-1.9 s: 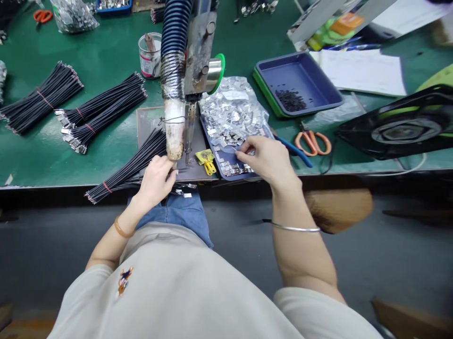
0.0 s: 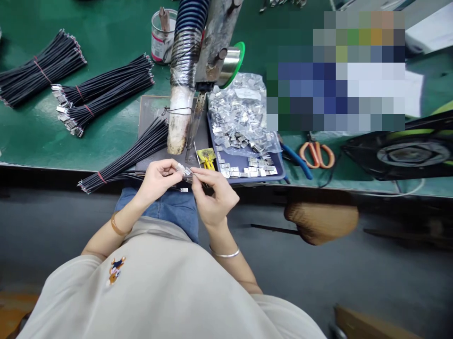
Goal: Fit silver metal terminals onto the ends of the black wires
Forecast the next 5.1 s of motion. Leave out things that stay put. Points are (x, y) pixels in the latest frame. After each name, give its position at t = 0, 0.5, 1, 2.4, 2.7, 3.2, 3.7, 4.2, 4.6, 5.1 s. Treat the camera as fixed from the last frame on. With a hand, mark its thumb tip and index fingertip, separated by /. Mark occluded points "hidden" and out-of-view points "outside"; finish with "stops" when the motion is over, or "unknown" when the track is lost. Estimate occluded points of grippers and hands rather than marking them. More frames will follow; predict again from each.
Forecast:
silver metal terminal: (188, 172) (187, 166) (187, 162) (187, 164) (189, 164) (192, 170) (187, 167) (187, 164) (191, 174) (187, 178)
left hand: (189, 175)/(183, 176) (189, 168)/(183, 172) (186, 163)/(184, 169) (185, 168)/(185, 171) (184, 168)/(185, 171) (186, 174)/(186, 176) (184, 170)/(184, 174) (184, 167)/(180, 173) (184, 174)/(185, 177) (185, 180)/(178, 191)
right hand: (194, 178)/(191, 179) (193, 175)/(190, 180) (193, 171)/(189, 177) (194, 169)/(192, 174) (193, 171)/(192, 177) (198, 170)/(196, 173) (193, 172)/(189, 175) (193, 168)/(190, 174) (199, 171)/(201, 176) (191, 178)/(188, 182)

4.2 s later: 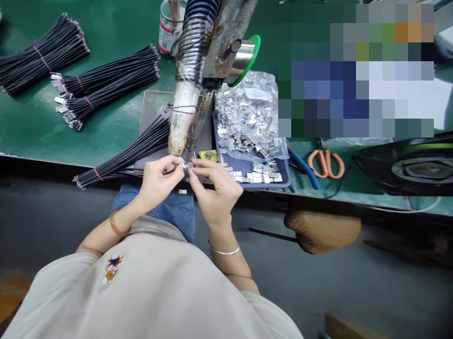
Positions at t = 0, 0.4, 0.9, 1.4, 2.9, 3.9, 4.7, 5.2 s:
silver metal terminal: (187, 166) (190, 175) (185, 180) (188, 181) (186, 172) (188, 165) (188, 166) (184, 191)
left hand: (183, 168)/(179, 174) (183, 175)/(184, 179) (183, 182)/(175, 193) (184, 184)/(186, 185) (191, 172)/(180, 177) (185, 167)/(180, 173) (183, 168)/(180, 175) (182, 190)/(184, 191)
right hand: (192, 170)/(189, 176) (199, 173)/(200, 179) (190, 180)/(187, 185) (194, 178)/(193, 181) (194, 180)/(193, 180) (192, 177)/(193, 184) (192, 178)/(193, 185) (249, 171)/(251, 171)

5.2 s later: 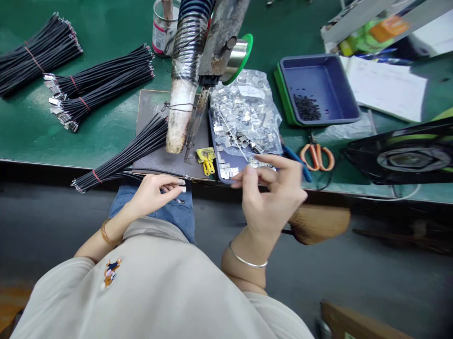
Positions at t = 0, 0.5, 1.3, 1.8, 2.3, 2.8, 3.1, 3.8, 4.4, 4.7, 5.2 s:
black wire: hidden (127, 160) (137, 172) stops
silver metal terminal: hidden (234, 144) (201, 171) (189, 169) (188, 173) (186, 172) (186, 167) (187, 162) (188, 162) (188, 167) (189, 167)
left hand: (181, 188)/(184, 189) (158, 150)/(162, 147) (184, 177)/(184, 181) (188, 178)/(187, 176) (192, 180)/(183, 186) (189, 177)/(180, 177) (189, 173)/(183, 174) (189, 164)/(182, 170) (185, 166)/(182, 170) (188, 170)/(183, 174) (189, 171)/(183, 174)
right hand: (247, 167)/(249, 166) (235, 145)/(234, 148) (205, 174)/(203, 179) (191, 173)/(189, 177) (190, 179)/(185, 182) (189, 181)/(184, 182) (191, 178)/(192, 182) (192, 169)/(191, 172) (191, 168)/(189, 173) (194, 172)/(192, 176) (195, 175)/(195, 177)

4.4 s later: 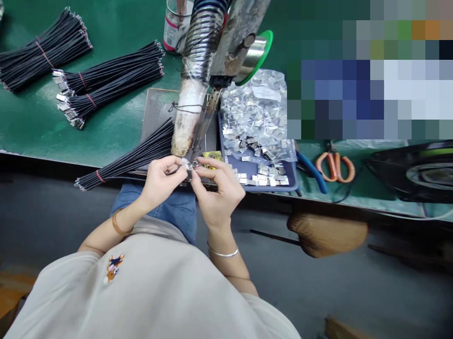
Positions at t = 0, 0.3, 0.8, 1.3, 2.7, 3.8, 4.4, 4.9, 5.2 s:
silver metal terminal: (193, 165) (192, 170) (193, 170) (193, 167) (191, 180) (193, 164) (191, 166) (193, 199) hidden
left hand: (189, 169)/(186, 173) (192, 173)/(187, 176) (193, 174)/(187, 177) (195, 170)/(187, 173) (192, 186)/(186, 187) (195, 167)/(189, 171) (196, 171)/(186, 176) (190, 198)/(192, 200) (171, 157)/(174, 162)
right hand: (195, 171)/(193, 177) (198, 176)/(196, 180) (199, 179)/(199, 181) (198, 176)/(198, 183) (194, 182)/(194, 183) (195, 173)/(194, 177) (194, 178)/(193, 185) (280, 180)/(272, 174) (245, 159)/(251, 164)

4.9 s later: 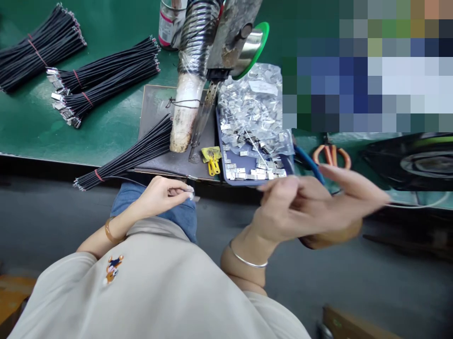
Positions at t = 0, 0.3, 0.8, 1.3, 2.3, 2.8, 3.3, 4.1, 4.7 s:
black wire: hidden (134, 159) (133, 167) (135, 171) (137, 173) (135, 171) stops
silver metal terminal: hidden hidden (238, 162) (207, 175) (191, 171) (189, 173) (189, 166) (191, 163) (192, 162)
left hand: (190, 195)/(191, 197) (169, 155)/(172, 159) (177, 167)/(181, 169) (189, 176)/(186, 177) (189, 179)/(187, 181) (192, 176)/(185, 177) (191, 169)/(186, 172) stops
right hand: (279, 173)/(270, 168) (243, 154)/(249, 159) (239, 162)/(246, 166) (210, 175)/(214, 183) (190, 176)/(189, 180) (194, 179)/(190, 178) (192, 177)/(192, 181) (195, 172)/(196, 177) (196, 172)/(196, 178)

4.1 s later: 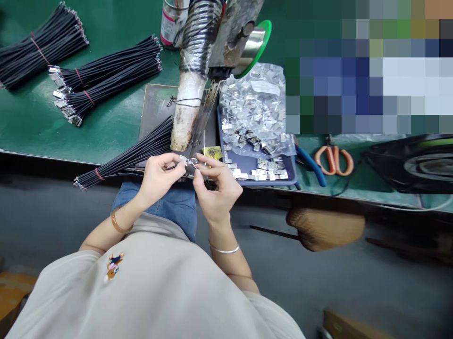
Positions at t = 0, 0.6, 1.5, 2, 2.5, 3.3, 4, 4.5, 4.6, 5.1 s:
silver metal terminal: (192, 162) (193, 161) (192, 163) (191, 164) (194, 170) (191, 180) (191, 164) (192, 159) (193, 160) (194, 172)
left hand: (190, 165)/(186, 170) (191, 166)/(186, 169) (187, 167)/(189, 169) (185, 166)/(189, 168) (192, 172)/(190, 178) (187, 183)/(187, 187) (192, 168)/(188, 171) (193, 162)/(185, 167) (191, 163)/(186, 168) (188, 177)/(187, 180)
right hand: (196, 171)/(196, 176) (196, 171)/(196, 177) (194, 170)/(193, 172) (193, 169)/(192, 175) (196, 174)/(194, 177) (196, 177)/(198, 185) (195, 171)/(195, 175) (195, 167)/(192, 171) (195, 169)/(193, 174) (204, 172)/(204, 174)

